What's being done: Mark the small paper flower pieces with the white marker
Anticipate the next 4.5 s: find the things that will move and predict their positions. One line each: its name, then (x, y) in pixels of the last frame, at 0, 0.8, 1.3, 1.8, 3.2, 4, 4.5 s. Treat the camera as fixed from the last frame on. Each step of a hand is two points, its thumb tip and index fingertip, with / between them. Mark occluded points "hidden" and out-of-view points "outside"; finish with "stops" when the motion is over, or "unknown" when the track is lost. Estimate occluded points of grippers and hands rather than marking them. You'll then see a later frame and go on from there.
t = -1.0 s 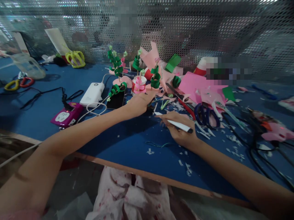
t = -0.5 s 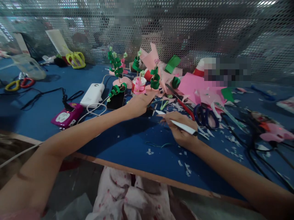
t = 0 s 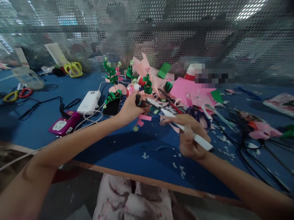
white marker: (188, 131) (186, 131) (187, 126) (188, 121) (192, 120) (195, 113) (184, 117)
pink spiral paper tree on round base: (144, 116) (146, 118) (145, 117) (149, 112) (144, 99) (146, 106) (146, 106)
left hand: (148, 109)/(139, 101) (145, 113)/(138, 103) (148, 109)/(139, 102) (146, 112)/(145, 111) (154, 111)/(155, 111) (134, 52)/(135, 41) (123, 65)/(122, 60)

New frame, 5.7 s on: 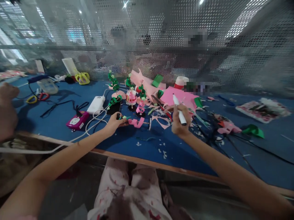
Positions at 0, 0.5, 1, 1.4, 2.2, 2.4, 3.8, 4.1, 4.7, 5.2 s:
white marker: (179, 111) (171, 118) (176, 116) (174, 116) (175, 116) (177, 116) (165, 125) (166, 128) (163, 134) (163, 134)
pink spiral paper tree on round base: (137, 123) (139, 124) (144, 128) (140, 132) (136, 129) (142, 134) (143, 125) stops
left hand: (129, 119)/(121, 118) (132, 124)/(131, 124) (137, 128)/(142, 126) (134, 129)/(138, 125) (133, 124)/(133, 118) (139, 135)/(142, 129) (136, 123)/(140, 123) stops
right hand: (175, 110)/(169, 109) (168, 117)/(160, 115) (174, 114)/(166, 112) (173, 114)/(166, 112) (174, 113)/(167, 112) (175, 113)/(168, 113) (159, 122)/(153, 124) (159, 126)/(152, 126) (157, 130)/(154, 135) (155, 132)/(155, 136)

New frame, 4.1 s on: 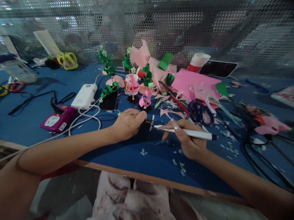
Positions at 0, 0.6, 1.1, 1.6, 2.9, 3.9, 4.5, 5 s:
white marker: (187, 132) (182, 141) (181, 142) (180, 140) (182, 131) (177, 134) (184, 131) (180, 129)
left hand: (137, 121)/(143, 121) (139, 120)/(144, 121) (139, 120)/(145, 120) (139, 118)/(144, 119) (138, 117)/(147, 114) (139, 116)/(147, 113) (139, 117)/(146, 115) (139, 117)/(146, 117)
right hand: (174, 128)/(163, 128) (171, 134)/(165, 142) (168, 138)/(167, 144) (164, 133)/(172, 143) (168, 126)/(172, 135) (163, 129)/(170, 138) (171, 124)/(175, 134) (167, 123)/(170, 132)

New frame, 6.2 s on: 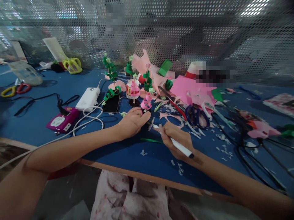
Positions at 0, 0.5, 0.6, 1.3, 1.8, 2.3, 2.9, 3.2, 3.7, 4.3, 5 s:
white marker: (175, 142) (174, 144) (174, 139) (175, 139) (178, 131) (177, 133) (176, 133) (175, 135) (176, 136) (178, 135) (177, 127)
right hand: (161, 132)/(171, 144) (160, 131)/(170, 144) (161, 129)/(170, 141) (161, 128)/(171, 140) (165, 123)/(170, 133) (164, 125)/(168, 135) (162, 127)/(167, 138) (163, 127)/(167, 137) (164, 127)/(169, 138) (163, 125)/(166, 137) (166, 119)/(166, 130)

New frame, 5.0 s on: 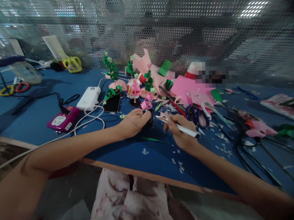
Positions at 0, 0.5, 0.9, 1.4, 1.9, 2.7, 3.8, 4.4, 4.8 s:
white marker: (178, 126) (183, 121) (178, 128) (178, 128) (179, 127) (177, 129) (179, 124) (180, 124) (177, 125)
right hand: (167, 118)/(168, 130) (170, 120)/(168, 120) (162, 126)/(159, 128) (163, 127)/(158, 126) (163, 126)/(158, 127) (162, 127)/(158, 131) (164, 122)/(159, 122) (165, 122)/(160, 123) (164, 123)/(159, 126)

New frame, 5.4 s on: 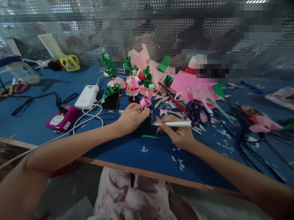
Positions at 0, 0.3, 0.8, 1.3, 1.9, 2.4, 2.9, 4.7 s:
white marker: (175, 124) (175, 123) (174, 124) (179, 120) (178, 120) (201, 111) (179, 109) (191, 106)
pink spiral paper tree on round base: (147, 117) (148, 116) (148, 116) (147, 117) (147, 119) (138, 109) (138, 115) (132, 109)
left hand: (138, 116)/(146, 113) (138, 115)/(146, 113) (137, 116)/(146, 113) (137, 117)/(146, 115) (138, 118)/(146, 117) (141, 104)/(130, 102) (140, 105)/(128, 102) (135, 100)/(123, 96)
right hand: (161, 123)/(159, 128) (161, 123)/(158, 127) (161, 124)/(157, 126) (164, 118)/(159, 117) (164, 121)/(159, 122) (194, 108)/(190, 102) (172, 109)/(163, 101) (187, 103)/(176, 98)

